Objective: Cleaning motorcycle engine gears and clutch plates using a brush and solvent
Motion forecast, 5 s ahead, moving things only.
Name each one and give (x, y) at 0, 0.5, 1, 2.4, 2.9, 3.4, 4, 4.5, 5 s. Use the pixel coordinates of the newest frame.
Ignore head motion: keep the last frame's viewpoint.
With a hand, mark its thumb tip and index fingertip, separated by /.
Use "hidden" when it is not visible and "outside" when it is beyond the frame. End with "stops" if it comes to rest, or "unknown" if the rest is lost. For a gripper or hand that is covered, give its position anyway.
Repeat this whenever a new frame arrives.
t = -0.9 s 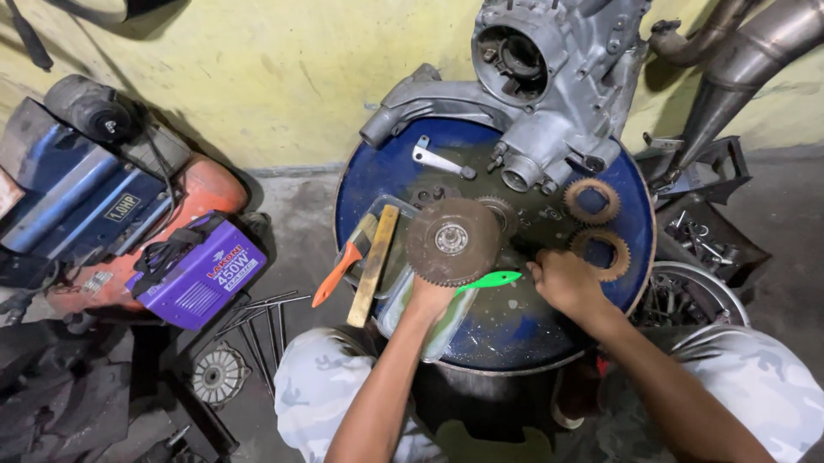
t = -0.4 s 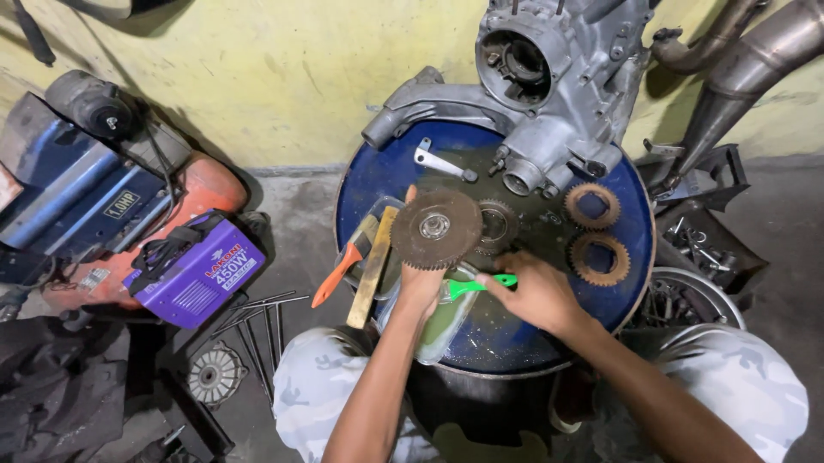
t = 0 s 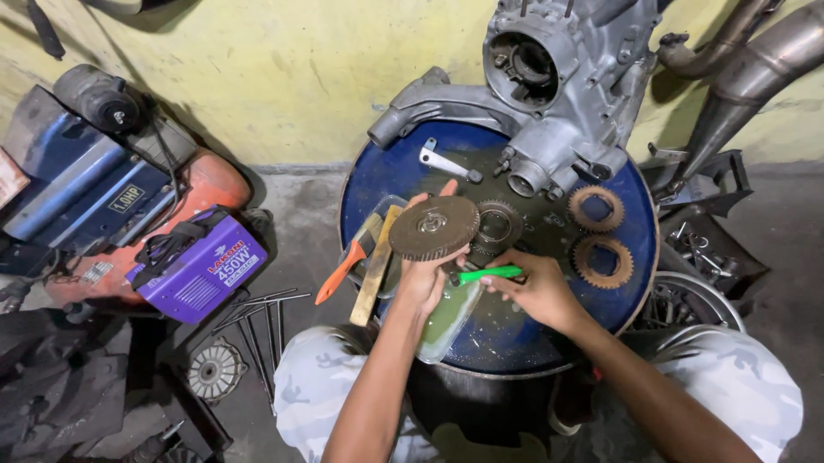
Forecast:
large gear with cluster shaft: (434, 231) (434, 230) (441, 230) (451, 242) (440, 245) (475, 229) (489, 229) (489, 231) (524, 269)
green-handled paintbrush: (479, 274) (499, 265) (516, 258) (498, 295) (502, 297) (553, 290) (577, 294) (586, 285) (584, 224)
left hand: (464, 247)/(423, 196) (433, 236)/(413, 204) (429, 232)/(432, 215) (438, 235)/(454, 231) (452, 233)/(455, 230) (510, 237)/(505, 222) (495, 221)/(501, 223) (520, 239)/(506, 247) (523, 267)/(519, 263)
right hand: (492, 284)/(488, 269) (502, 270)/(505, 260) (525, 251)/(530, 249) (502, 320)/(508, 310) (507, 322)/(511, 312) (561, 313)/(566, 300) (584, 316)/(584, 304) (599, 295)/(601, 295) (624, 203)/(617, 203)

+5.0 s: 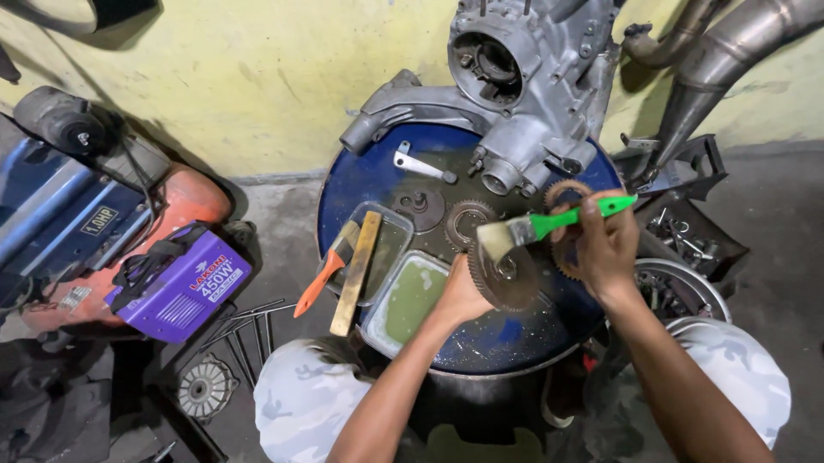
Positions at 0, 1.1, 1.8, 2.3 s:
large gear with cluster shaft: (502, 270) (481, 255) stops
green-handled paintbrush: (554, 223) (572, 239) (583, 234) (559, 256)
left hand: (501, 267)/(498, 264) (494, 260)/(482, 266) (488, 254)/(476, 257) (489, 248)/(476, 250)
right hand: (591, 200)/(586, 201) (604, 210)/(609, 212) (621, 231)/(618, 225) (585, 255)/(592, 255)

